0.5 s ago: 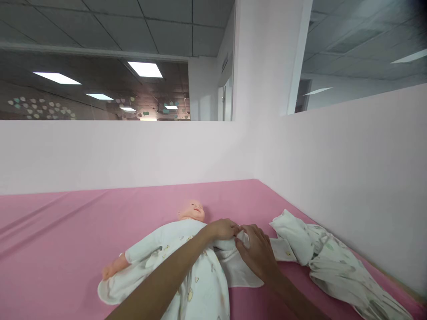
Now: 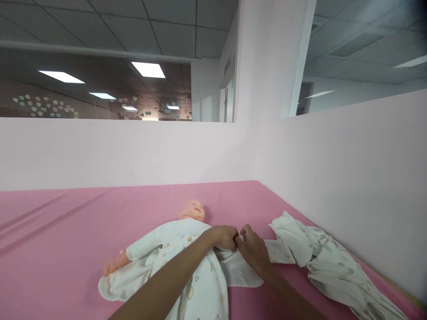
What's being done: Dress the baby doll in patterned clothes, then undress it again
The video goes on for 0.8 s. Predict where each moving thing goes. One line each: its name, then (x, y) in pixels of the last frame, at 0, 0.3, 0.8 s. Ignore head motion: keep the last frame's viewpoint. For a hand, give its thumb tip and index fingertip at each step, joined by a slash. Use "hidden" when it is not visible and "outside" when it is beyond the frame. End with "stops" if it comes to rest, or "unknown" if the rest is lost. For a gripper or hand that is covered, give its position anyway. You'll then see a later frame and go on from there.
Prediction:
right hand: (239, 235)/(241, 237) (247, 239)/(244, 237) (257, 246)/(256, 243)

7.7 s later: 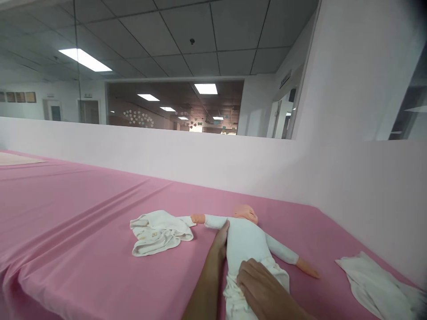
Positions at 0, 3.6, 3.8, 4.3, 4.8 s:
white baby pants with yellow print: (254, 284) hidden hidden hidden (279, 318)

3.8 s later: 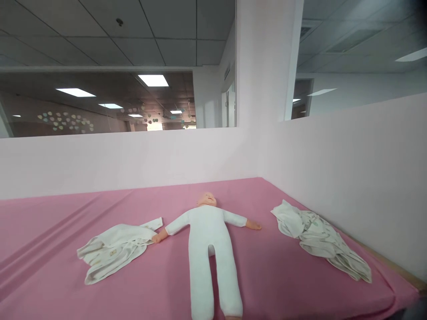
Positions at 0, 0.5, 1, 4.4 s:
white baby pants with yellow print: hidden hidden (224, 274) (39, 311)
white baby shirt with green print: (300, 226) (300, 226) (300, 226) (290, 220)

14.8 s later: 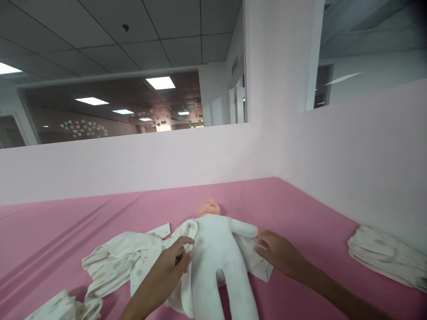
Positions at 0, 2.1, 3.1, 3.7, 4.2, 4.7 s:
baby doll: (216, 246) (220, 237) (214, 244) (223, 256) stops
white baby shirt with green print: (181, 249) (256, 255) (259, 251) (255, 254) (252, 253) (241, 258)
left hand: (193, 251)/(195, 245) (267, 223)/(259, 224) (256, 229)/(250, 229) (198, 242)/(196, 245) (190, 251)/(182, 264) (222, 255)/(221, 251)
right hand: (257, 248)/(262, 253) (259, 222)/(260, 224) (262, 221)/(256, 217) (262, 265)/(253, 257) (250, 256)/(250, 264) (240, 237)/(244, 246)

